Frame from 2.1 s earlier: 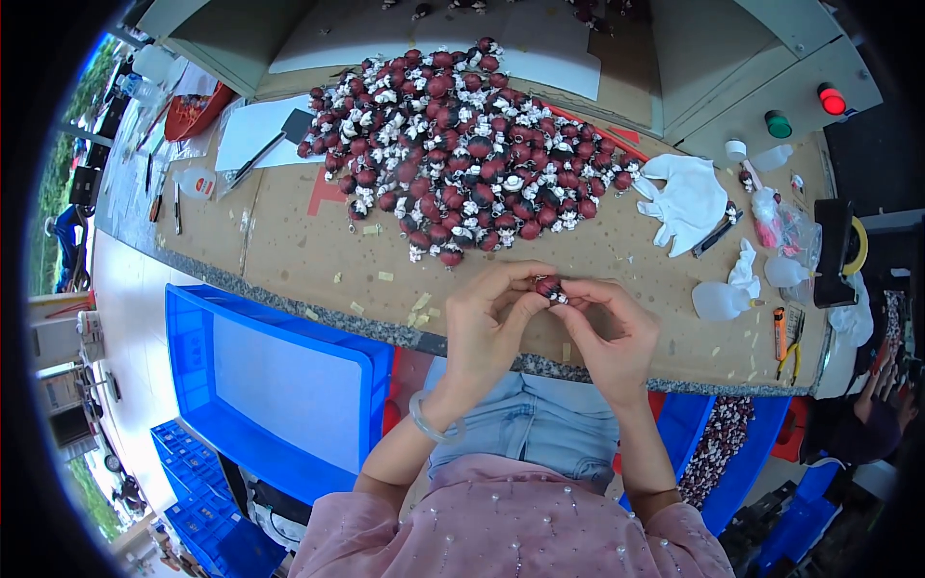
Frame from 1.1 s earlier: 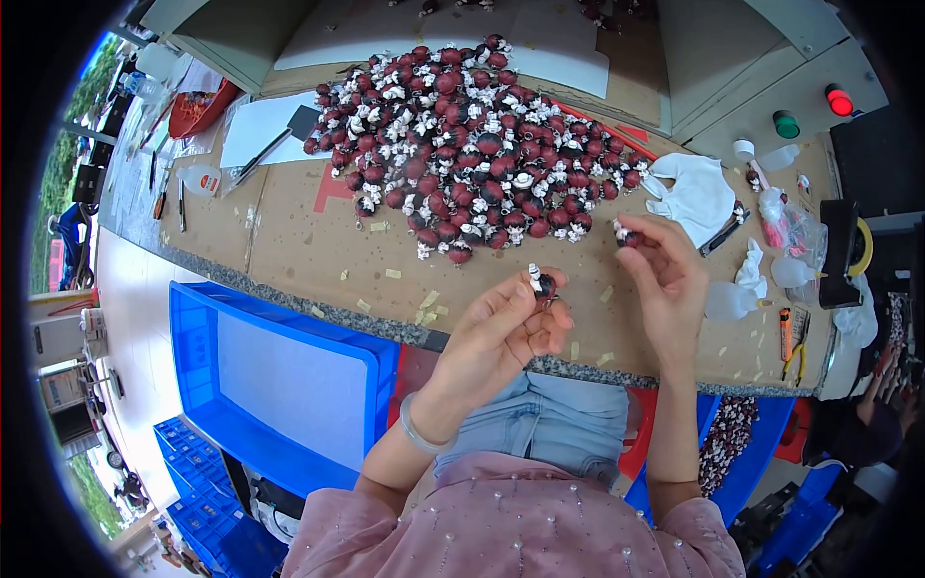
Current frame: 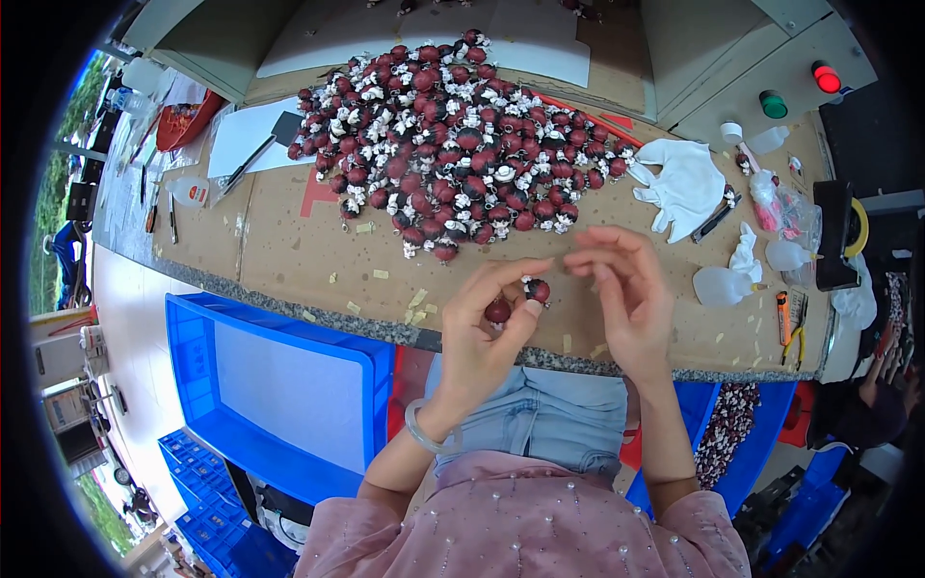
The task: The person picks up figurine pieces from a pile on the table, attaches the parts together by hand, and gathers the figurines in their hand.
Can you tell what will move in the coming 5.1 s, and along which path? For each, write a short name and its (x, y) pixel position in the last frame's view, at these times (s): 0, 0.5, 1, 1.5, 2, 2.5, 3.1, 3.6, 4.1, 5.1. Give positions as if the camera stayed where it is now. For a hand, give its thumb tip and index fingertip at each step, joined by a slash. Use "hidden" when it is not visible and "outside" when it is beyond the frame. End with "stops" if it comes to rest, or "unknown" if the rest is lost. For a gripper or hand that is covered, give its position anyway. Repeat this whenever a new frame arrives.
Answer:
bunch of maroon and white figurines: (497, 311) (507, 329) (524, 328) (501, 306) (499, 293) (481, 319) (493, 300) (481, 300) (484, 316) (496, 303)
maroon and white figurine: (536, 289) (517, 289) hidden hidden hidden hidden hidden hidden hidden hidden
maroon and white figurine: hidden (596, 230) (588, 289) (539, 291) hidden hidden hidden hidden hidden hidden
maroon and white figurine: hidden hidden hidden hidden (572, 230) (549, 245) (537, 282) (527, 277) hidden hidden
maroon and white figurine: hidden hidden hidden hidden hidden hidden hidden (575, 185) (571, 240) (537, 294)
left hand: (534, 301)/(535, 263) (490, 272)/(534, 282) (519, 297)/(545, 290) (541, 305)/(535, 274) (517, 287)/(524, 270) (517, 295)/(518, 283) (536, 288)/(532, 265) (518, 286)/(530, 257) (495, 284)/(495, 278) (535, 303)/(538, 281)
right hand: (594, 273)/(594, 234) (596, 242)/(603, 219) (593, 308)/(614, 257) (587, 247)/(584, 207) (575, 258)/(590, 226) (553, 264)/(563, 230) (560, 302)/(562, 261) (576, 207)/(591, 186) (569, 257)/(582, 226) (588, 291)/(588, 274)

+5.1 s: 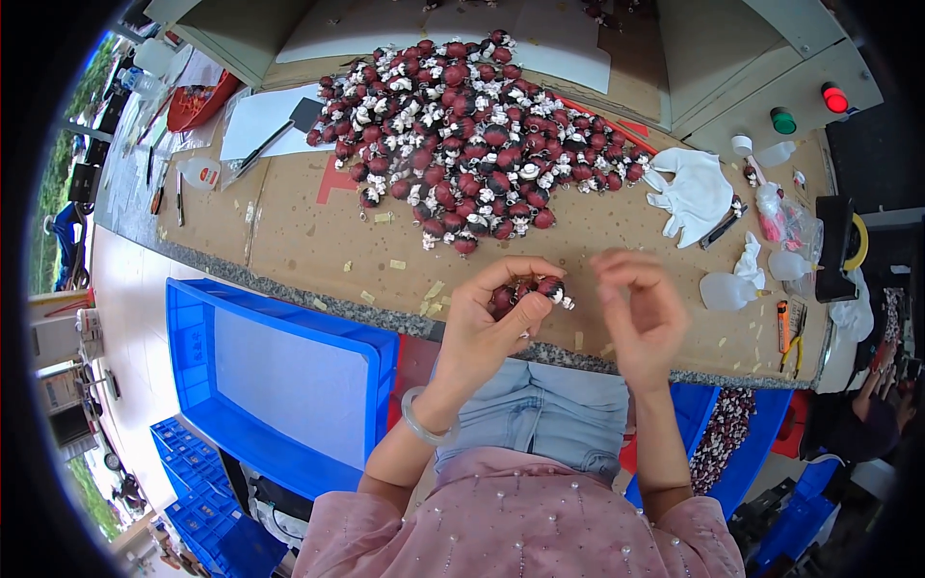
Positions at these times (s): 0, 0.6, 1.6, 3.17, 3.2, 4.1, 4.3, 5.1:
bunch of maroon and white figurines: (513, 298) (504, 292) (519, 315) (502, 311) (505, 310) (512, 322) (514, 326) (452, 321)
maroon and white figurine: hidden (560, 215) (588, 286) hidden hidden hidden hidden hidden
maroon and white figurine: hidden hidden hidden (585, 267) (586, 272) (567, 304) (553, 310) hidden
left hand: (552, 299)/(554, 278) (533, 284)/(547, 260) (509, 271)/(530, 283) (508, 288)/(531, 279) (511, 289)/(533, 280) (543, 304)/(549, 299) (543, 306)/(552, 305) (450, 278)/(465, 298)
right hand: (602, 290)/(604, 273) (558, 226)/(574, 202) (592, 304)/(594, 266) (585, 281)/(588, 255) (588, 288)/(589, 261) (576, 305)/(557, 285) (566, 308)/(538, 293) (524, 245)/(531, 216)

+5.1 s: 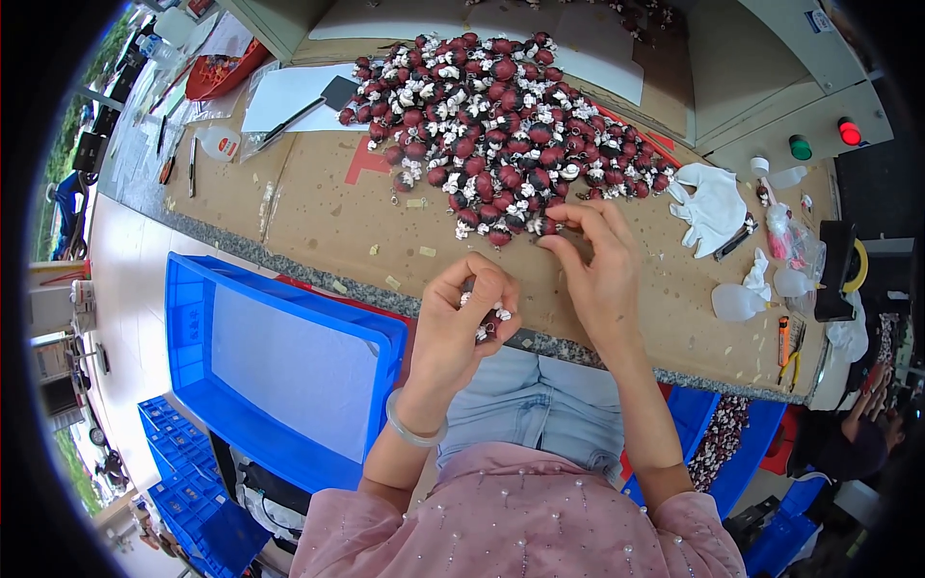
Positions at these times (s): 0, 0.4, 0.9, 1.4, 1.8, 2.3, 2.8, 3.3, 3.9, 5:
bunch of maroon and white figurines: (486, 311) (533, 315) (526, 304) (519, 322) (527, 313) (512, 294) (533, 306) (547, 298) (535, 304) (583, 351)
maroon and white figurine: (546, 225) (571, 300) hidden hidden hidden hidden hidden hidden hidden hidden
maroon and white figurine: hidden hidden (557, 208) (601, 267) (606, 284) (542, 283) hidden hidden hidden hidden
maroon and white figurine: hidden hidden hidden hidden hidden (594, 199) (617, 262) (589, 289) (545, 263) (597, 311)
maroon and white figurine: hidden hidden hidden hidden hidden hidden hidden hidden (622, 251) (667, 346)
left hand: (487, 268)/(500, 289) (578, 318)/(574, 284) (550, 300)/(550, 271) (517, 281)/(541, 290) (559, 297)/(564, 292) (542, 294)/(546, 264) (544, 274)/(561, 270) (579, 288)/(580, 289) (517, 254)/(552, 283) (573, 302)/(600, 331)
right hand: (555, 243)/(564, 215) (592, 301)/(593, 279) (558, 227)/(576, 205) (600, 284)/(608, 255) (603, 305)/(612, 269) (582, 213)/(594, 184) (612, 282)/(646, 233) (602, 288)/(616, 243) (611, 269)/(632, 227) (661, 361)/(681, 323)

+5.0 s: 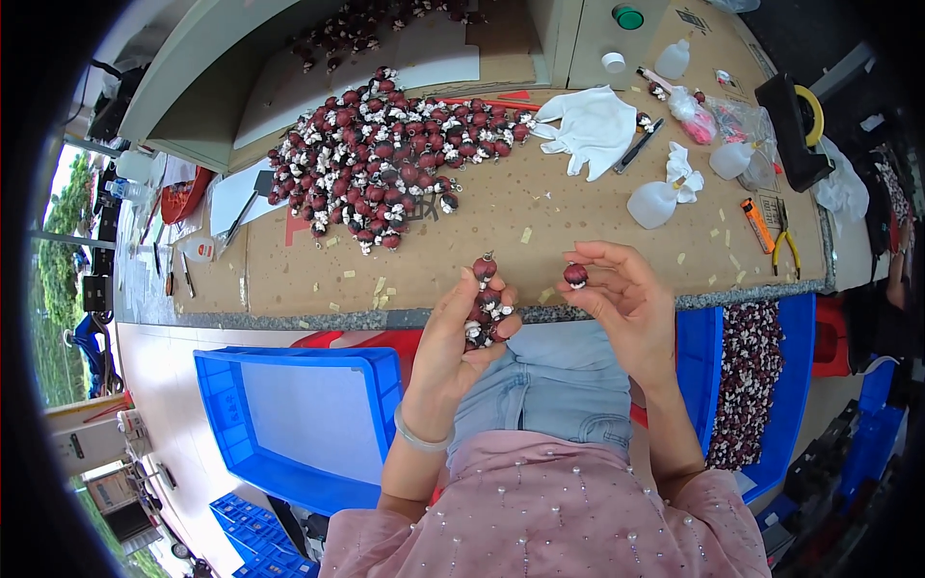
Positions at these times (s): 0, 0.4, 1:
left hand: (458, 268)/(494, 286) (445, 278)/(482, 294) (793, 394)/(785, 375)
right hand: (576, 293)/(581, 248) (573, 298)/(559, 261) (788, 399)/(786, 385)

